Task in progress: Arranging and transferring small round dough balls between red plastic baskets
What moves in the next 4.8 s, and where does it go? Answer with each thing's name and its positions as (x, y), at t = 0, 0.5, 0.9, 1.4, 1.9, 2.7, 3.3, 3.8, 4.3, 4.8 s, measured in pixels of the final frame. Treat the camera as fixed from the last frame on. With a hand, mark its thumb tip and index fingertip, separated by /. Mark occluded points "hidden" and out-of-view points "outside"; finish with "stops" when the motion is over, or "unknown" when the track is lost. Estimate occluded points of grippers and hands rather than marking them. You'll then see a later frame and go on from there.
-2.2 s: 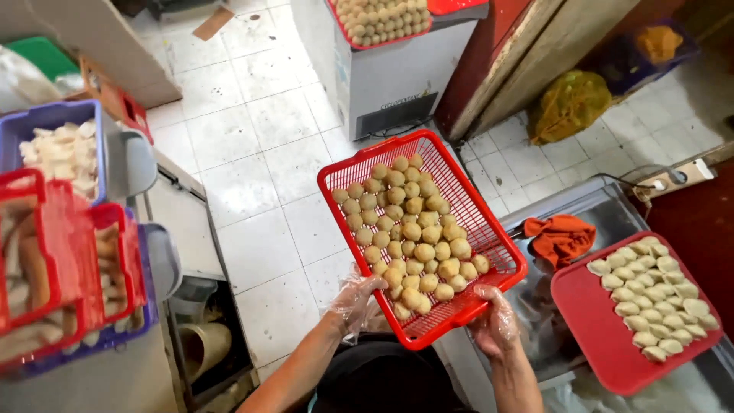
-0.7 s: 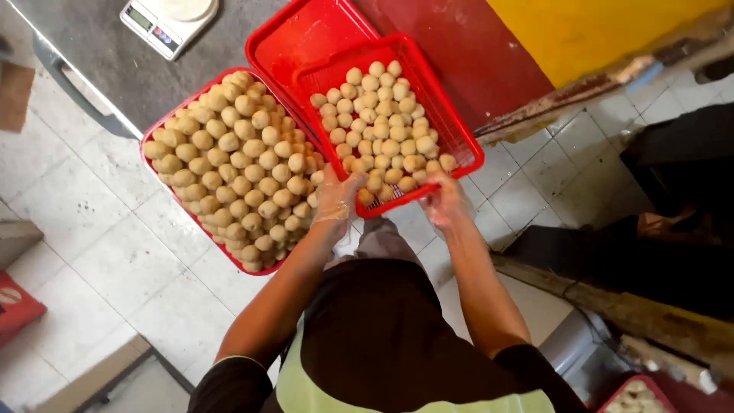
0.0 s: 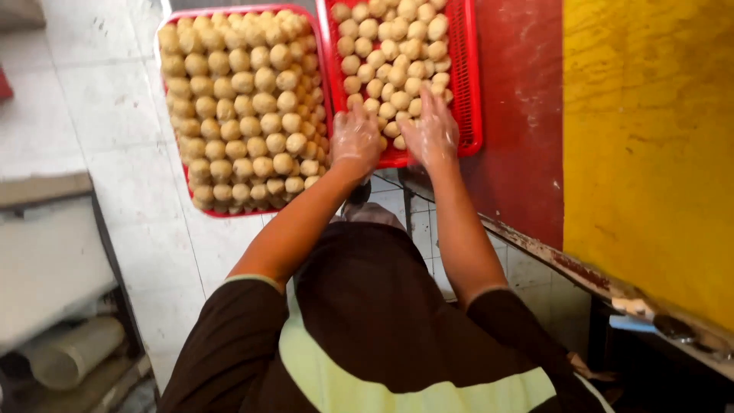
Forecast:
round dough ball: hidden hidden hidden (270, 207) (199, 201) (171, 206) hidden hidden hidden hidden
round dough ball: hidden hidden (424, 98) (313, 159) (304, 184) hidden hidden hidden hidden hidden
round dough ball: hidden hidden hidden hidden hidden hidden hidden hidden (361, 128) (279, 191)
left hand: (376, 144)/(372, 115) (384, 127)/(382, 119) (399, 139)/(390, 126) (285, 207)/(276, 193) (217, 207)/(191, 194) (187, 212)/(171, 191) (244, 193)/(238, 188) (239, 173)/(231, 159) (261, 181)/(253, 163) (247, 187)/(247, 167)
right hand: (399, 122)/(418, 94) (387, 112)/(397, 103) (405, 95)/(416, 85) (301, 173)/(309, 144) (292, 189)/(295, 171) (223, 205)/(229, 187) (366, 149)/(375, 140) (357, 139)/(359, 124) (350, 152)/(356, 128) (265, 197)/(265, 183)

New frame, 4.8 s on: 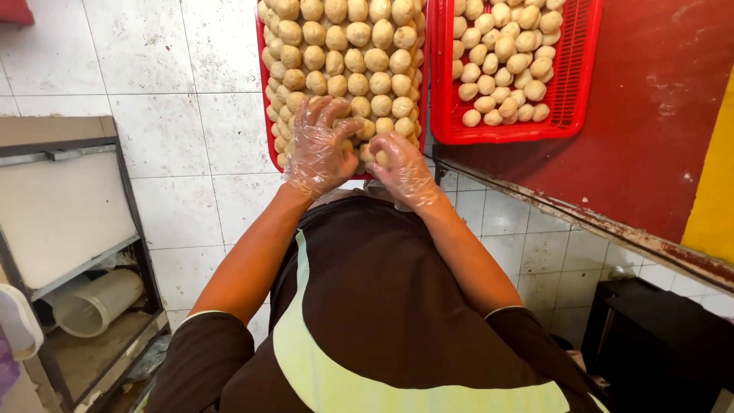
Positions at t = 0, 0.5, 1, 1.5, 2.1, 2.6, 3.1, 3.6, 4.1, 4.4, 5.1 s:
round dough ball: hidden hidden hidden hidden hidden hidden hidden hidden (315, 2) outside outside
round dough ball: hidden hidden hidden hidden hidden hidden hidden hidden (484, 97) (426, 26) outside
left hand: (351, 151)/(357, 129) (364, 159)/(368, 135) (375, 163)/(374, 135) (389, 160)/(390, 131) (401, 166)/(421, 123) (408, 167)/(426, 117) (473, 104)/(477, 91) (485, 91)/(479, 94) (330, 19)/outside (305, 5)/outside (303, 10)/outside
right hand: (367, 162)/(372, 147) (378, 165)/(392, 140) (383, 158)/(396, 144) (468, 115)/(472, 111) (408, 161)/(417, 143) (471, 120)/(483, 108) (483, 98)/(488, 91) (489, 96)/(487, 96) (472, 116)/(474, 99) (407, 42)/(425, 9) outside

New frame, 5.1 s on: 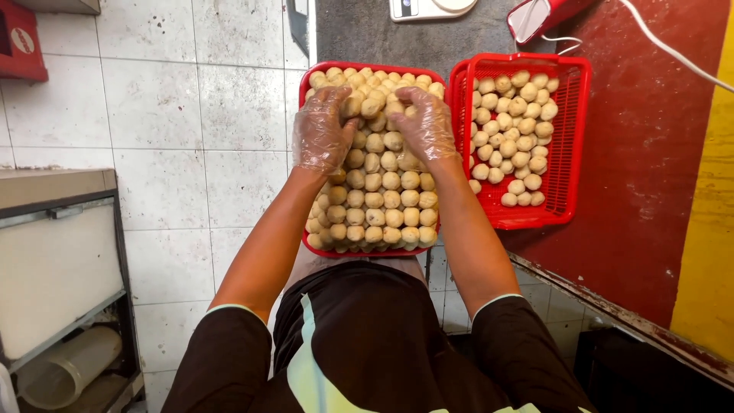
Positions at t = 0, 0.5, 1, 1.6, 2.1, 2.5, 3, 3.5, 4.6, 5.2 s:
round dough ball: (395, 110) (416, 105) (407, 106) (395, 107) (395, 107) (395, 107) (395, 107) (395, 107) hidden hidden
round dough ball: hidden hidden hidden (495, 142) (434, 108) stops
left hand: (356, 122)/(351, 91) (406, 131)/(405, 97) (427, 131)/(428, 99) (399, 136)/(392, 115) (384, 143)/(375, 122) (396, 148)/(387, 128) (505, 157)/(505, 152) (496, 156)/(498, 150) (369, 146)/(349, 114) (379, 149)/(363, 119)
right hand: (390, 115)/(396, 93) (419, 116)/(418, 91) (479, 159)/(486, 131) (489, 139)/(497, 130) (432, 123)/(446, 97) (493, 150)/(503, 136) (481, 183)/(497, 154) (503, 178)/(508, 166) (390, 144)/(406, 115) (470, 142)/(470, 131)

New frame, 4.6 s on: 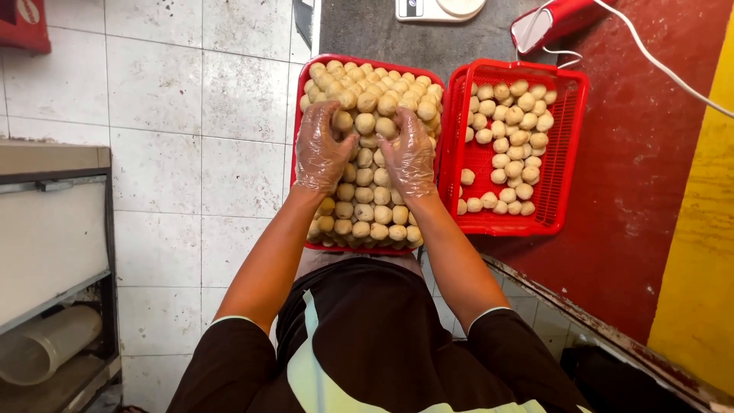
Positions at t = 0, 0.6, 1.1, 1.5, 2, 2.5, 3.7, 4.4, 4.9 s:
round dough ball: hidden hidden hidden hidden (475, 162) (423, 129) stops
round dough ball: hidden hidden hidden hidden hidden hidden hidden (495, 156) (414, 159)
left hand: (358, 138)/(339, 104) (368, 142)/(353, 109) (401, 130)/(385, 118) (395, 124)/(383, 118) (399, 122)/(394, 123) (337, 130)/(323, 124) (360, 154)/(344, 124) (374, 155)/(356, 131) (375, 167)/(367, 138)
right hand: (379, 138)/(396, 110) (459, 142)/(460, 131) (460, 168)/(466, 173) (466, 192)/(460, 188) (463, 169)/(488, 156) (427, 143)/(443, 123) (462, 201)/(463, 190) (497, 172)/(499, 169) (403, 163)/(423, 145)

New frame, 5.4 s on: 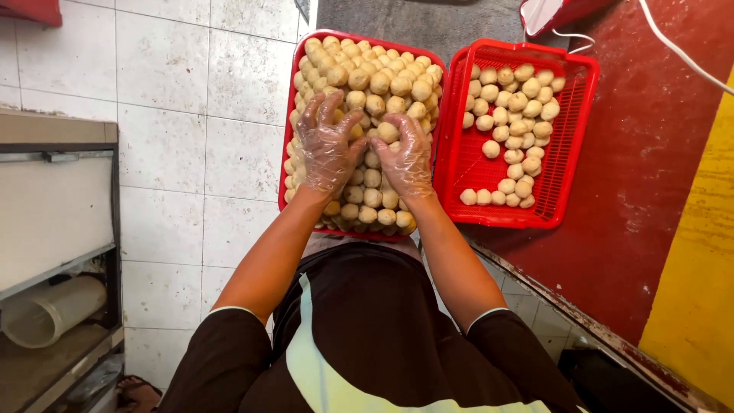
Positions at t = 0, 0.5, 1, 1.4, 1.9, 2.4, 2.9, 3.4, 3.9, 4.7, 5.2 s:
round dough ball: hidden hidden hidden hidden (443, 139) (415, 131) stops
round dough ball: hidden hidden hidden hidden hidden hidden hidden hidden (411, 149) (328, 142) hidden
round dough ball: hidden hidden hidden hidden hidden hidden hidden hidden hidden (482, 148) (381, 154)
left hand: (365, 141)/(359, 117) (368, 132)/(354, 117) (384, 146)/(377, 116) (399, 145)/(396, 118) (406, 139)/(405, 117) (414, 137)/(410, 122) (492, 150)/(505, 125) (487, 147)/(484, 137) (416, 162)/(415, 136) (340, 157)/(326, 129) (353, 165)/(346, 138)
right hand: (370, 138)/(386, 116) (371, 137)/(383, 117) (387, 143)/(406, 115) (481, 145)/(493, 133) (435, 144)/(458, 127) (504, 147)/(528, 134) (498, 159)/(511, 145) (476, 171)/(500, 146) (457, 176)/(458, 160) (457, 157)/(468, 139) (360, 162)/(370, 140)

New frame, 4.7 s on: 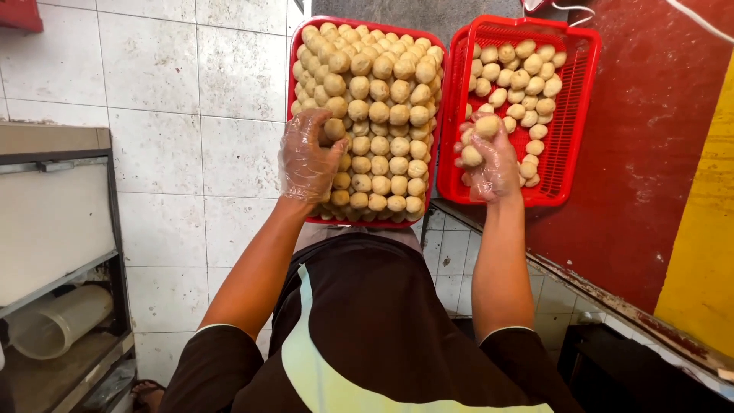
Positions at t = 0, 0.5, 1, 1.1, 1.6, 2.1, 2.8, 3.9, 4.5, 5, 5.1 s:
round dough ball: (487, 126) (386, 139) (398, 144) (395, 139) (395, 132) stops
round dough ball: hidden hidden hidden hidden hidden hidden hidden (478, 133) (368, 158) (352, 150) (352, 150)
left hand: (346, 143)/(331, 115) (360, 150)/(353, 123) (364, 141)/(357, 119) (365, 139)/(358, 117) (373, 142)/(364, 111) (408, 142)/(405, 118) (416, 142)/(416, 115) (432, 171)/(414, 140) (347, 158)/(334, 135) (349, 162)/(335, 140) (350, 160)/(338, 143)
right hand: (465, 136)/(475, 117) (367, 147)/(375, 124) (378, 146)/(398, 124) (387, 148)/(403, 125) (477, 127)/(485, 111) (466, 127)/(470, 106) (487, 128)/(491, 107) (467, 146)/(473, 117) (356, 169)/(371, 145) (369, 168)/(385, 146) (371, 165)/(384, 144)

